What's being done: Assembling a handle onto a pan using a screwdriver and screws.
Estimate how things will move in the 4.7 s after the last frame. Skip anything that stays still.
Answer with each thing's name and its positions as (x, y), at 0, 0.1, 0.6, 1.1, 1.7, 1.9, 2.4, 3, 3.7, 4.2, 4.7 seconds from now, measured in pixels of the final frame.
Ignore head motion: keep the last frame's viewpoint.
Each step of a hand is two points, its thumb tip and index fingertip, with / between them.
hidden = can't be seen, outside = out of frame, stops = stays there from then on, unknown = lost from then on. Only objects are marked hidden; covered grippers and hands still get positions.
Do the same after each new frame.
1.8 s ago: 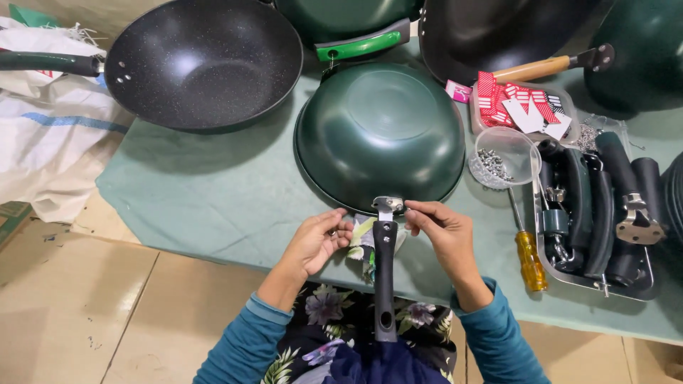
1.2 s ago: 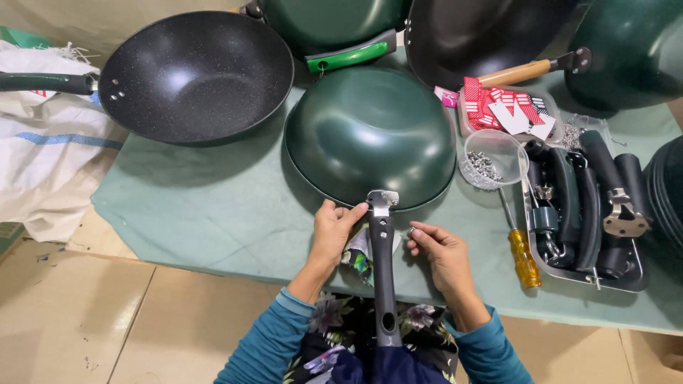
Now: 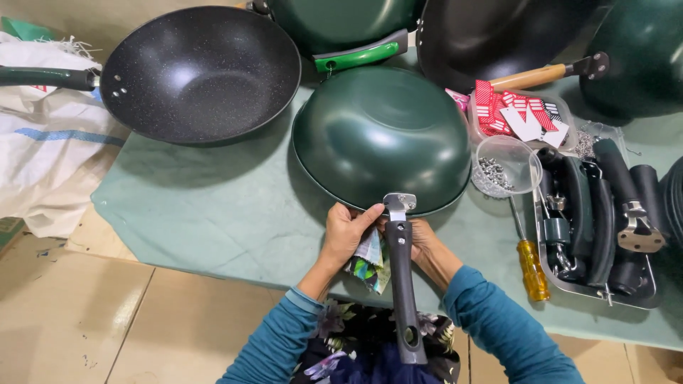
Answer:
green wok with long handle: (381, 141) (382, 141) (380, 141) (380, 140) (380, 142) (381, 143) (379, 146) (376, 147) (372, 146) stops
small metal nut: hidden hidden hidden hidden hidden hidden (351, 228) (350, 229) (367, 217) (383, 207) (379, 205)
left hand: (383, 209)/(380, 210) (384, 211)/(378, 211) (380, 206)/(374, 211) (386, 203)/(377, 219) (363, 195)/(339, 229) (362, 193)/(342, 229) (360, 195)/(366, 227) (357, 190)/(369, 221) (355, 195)/(363, 220) (358, 192)/(353, 221) (356, 190)/(349, 220)
right hand: (383, 227)/(384, 210) (381, 224)/(383, 207) (376, 212)/(376, 202) (385, 201)/(381, 203) (389, 198)/(382, 205) (387, 200)/(380, 205) (386, 221)/(387, 226) (388, 226)/(385, 224) (354, 228)/(360, 228) (385, 215)/(380, 213) (382, 210)/(377, 211)

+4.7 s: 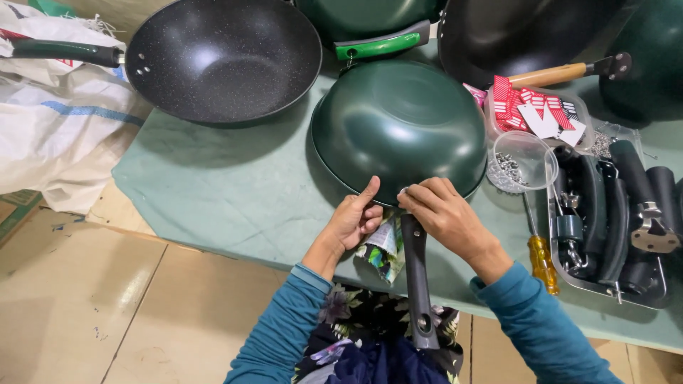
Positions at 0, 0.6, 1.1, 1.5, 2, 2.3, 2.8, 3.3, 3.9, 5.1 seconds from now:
left hand: (379, 178)/(369, 207) (371, 175)/(375, 201) (369, 177)/(387, 183) (368, 179)/(386, 184) (367, 180)/(385, 184) (367, 179)/(384, 184) (368, 177)/(387, 186) (367, 179)/(383, 185) (367, 181)/(381, 188) (374, 166)/(386, 180)
right hand: (407, 197)/(401, 198) (396, 191)/(407, 191) (399, 184)/(409, 195) (402, 188)/(411, 194) (398, 189)/(403, 194) (399, 195)/(400, 196) (392, 198)/(403, 185) (396, 195)/(404, 191) (407, 193)/(401, 191) (412, 259)/(395, 234)

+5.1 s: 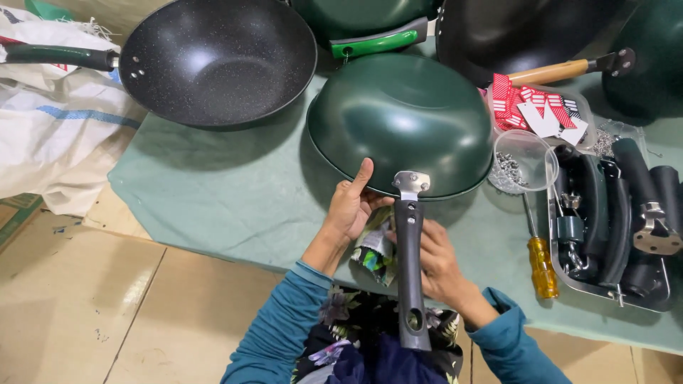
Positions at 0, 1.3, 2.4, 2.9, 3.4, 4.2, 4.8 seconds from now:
green patterned cloth: (376, 250) (500, 238) (520, 231) stops
right hand: (407, 261)/(390, 236) (485, 233)/(491, 232) (392, 193)/(392, 195) (385, 188)/(388, 190) (383, 189)/(396, 188) (422, 182)/(412, 198) (416, 186)/(411, 199)

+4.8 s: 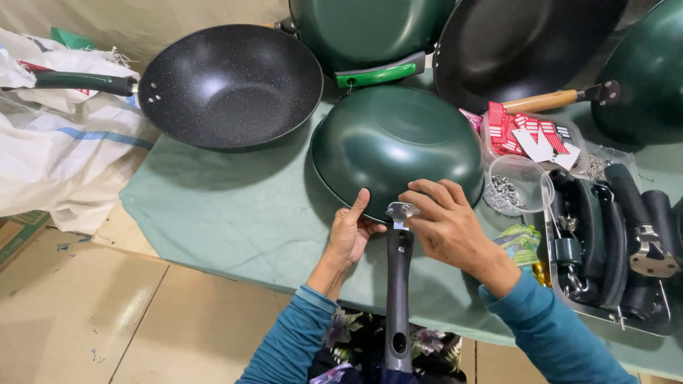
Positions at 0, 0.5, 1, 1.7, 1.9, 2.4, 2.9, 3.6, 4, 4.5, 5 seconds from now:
green wok with long handle: (397, 156) (397, 157) (396, 157) (397, 162) (396, 166) (397, 183) (393, 197) (389, 235) (402, 293) (423, 293) (450, 198)
left hand: (365, 197)/(377, 208) (365, 198)/(376, 209) (366, 195)/(378, 208) (362, 201)/(372, 213) (358, 203)/(369, 216) (338, 261)/(310, 228) (373, 272)/(341, 235) (293, 238)/(284, 217) (283, 248)/(295, 215) (283, 248)/(308, 238) (310, 221)/(314, 240)
right hand: (413, 210)/(409, 223) (393, 205)/(396, 215) (388, 206)/(395, 214) (435, 229)/(434, 222) (460, 246)/(463, 236) (445, 247)/(441, 254) (428, 268)/(419, 270) (418, 299)/(418, 303) (459, 285)/(459, 281) (510, 271)/(520, 262) (551, 235)/(549, 252)

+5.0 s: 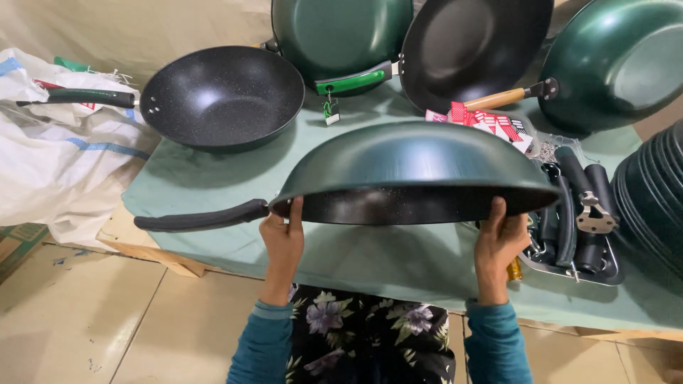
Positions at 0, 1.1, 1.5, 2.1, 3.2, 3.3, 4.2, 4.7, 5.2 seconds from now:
green wok with long handle: (416, 176) (385, 149) (381, 169) (381, 173) (387, 173) (387, 173) (385, 182) (393, 195) (397, 197)
yellow-handled screwdriver: (514, 269) (514, 269) (514, 269) (514, 269) (507, 246) (506, 247) (566, 267) (417, 163) (407, 168)
green patterned cloth: (479, 223) (479, 223) (479, 223) (480, 222) (484, 231) (485, 231) (476, 242) stops
left hand: (294, 203)/(298, 220) (299, 174)/(300, 188) (299, 181)/(298, 192) (300, 187)/(297, 203) (472, 274)/(481, 262) (477, 274)/(485, 257) (424, 250)/(438, 242) (433, 268)/(445, 260) (284, 207)/(272, 202)
right hand: (502, 198)/(504, 214) (472, 168)/(482, 168) (480, 176)/(476, 179) (459, 250)/(455, 232) (496, 273)/(502, 260) (498, 273)/(499, 263) (631, 300)/(620, 278) (459, 168)/(447, 159) (443, 172)/(432, 162)

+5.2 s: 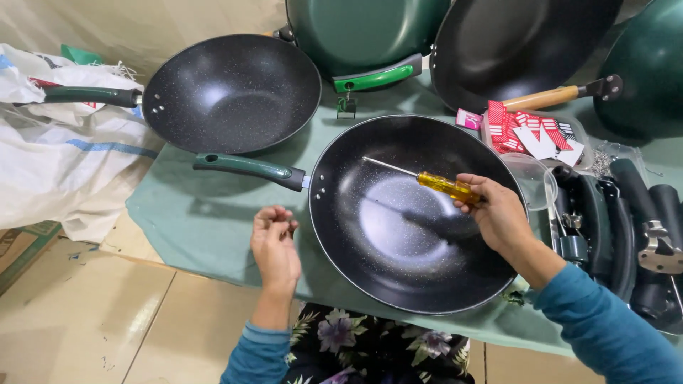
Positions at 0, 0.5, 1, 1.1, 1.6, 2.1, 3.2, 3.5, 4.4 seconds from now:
yellow-handled screwdriver: (430, 180) (441, 190) (426, 184) (416, 177) (394, 184) stops
left hand: (291, 225)/(278, 220) (303, 189)/(295, 174) (307, 179)/(307, 167) (310, 180)/(310, 170) (314, 183)/(314, 182) stops
right hand: (472, 188)/(460, 175) (484, 201)/(471, 187) (472, 189)/(458, 176) (462, 182)/(448, 170) (438, 185)/(424, 175) (434, 186)/(421, 176) (430, 176)/(429, 167) (432, 186)/(430, 166) (434, 182)/(435, 169)

